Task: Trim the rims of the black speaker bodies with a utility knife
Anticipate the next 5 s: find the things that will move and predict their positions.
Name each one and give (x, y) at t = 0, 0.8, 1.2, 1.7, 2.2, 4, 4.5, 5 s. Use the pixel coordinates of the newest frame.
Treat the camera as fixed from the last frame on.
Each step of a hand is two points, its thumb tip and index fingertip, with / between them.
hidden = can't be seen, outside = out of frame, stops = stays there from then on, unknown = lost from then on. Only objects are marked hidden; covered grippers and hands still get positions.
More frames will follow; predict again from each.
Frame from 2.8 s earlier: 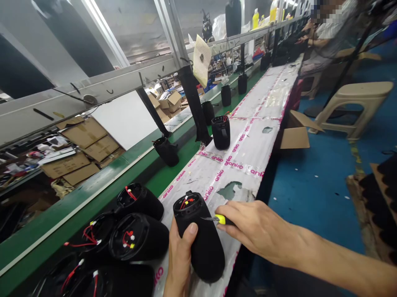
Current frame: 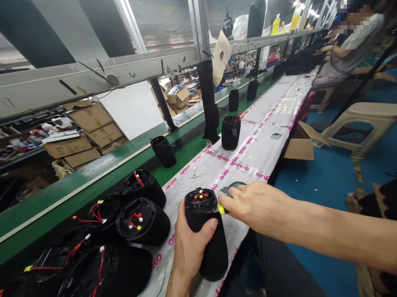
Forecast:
black speaker body with wires: (207, 233) (208, 237) (202, 233) (193, 225) (196, 223) hidden hidden (190, 216)
yellow and black utility knife: (225, 210) (236, 219) (223, 183) (212, 184) (222, 182) (222, 182) (222, 182) hidden
black speaker body with wires: (163, 151) (163, 151) (163, 151) (163, 151) (163, 151) (173, 160) (212, 189) (215, 189)
left hand: (214, 216)/(198, 199) (208, 219)/(199, 200) (192, 208)/(190, 197) (178, 211)/(170, 199) (170, 210)/(172, 196) unknown
right hand: (238, 202)/(231, 207) (229, 220)/(228, 215) (222, 186)/(223, 182) (209, 181)/(208, 176) (190, 229)/(184, 185) (186, 155)/(195, 145) (223, 195)/(225, 178) (228, 195)/(207, 159)

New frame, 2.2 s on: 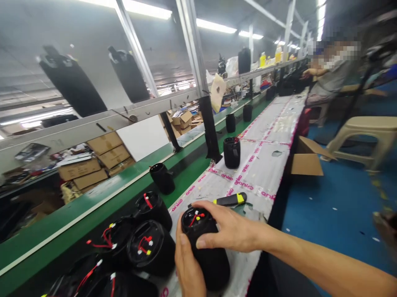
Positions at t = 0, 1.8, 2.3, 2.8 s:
black speaker body with wires: (206, 246) hidden hidden (200, 239)
black speaker body with wires: (163, 178) (182, 182) (219, 210) (222, 210)
right hand: (201, 252)/(193, 206) (195, 177)/(202, 167) (232, 216)/(232, 199) (237, 217)/(214, 180)

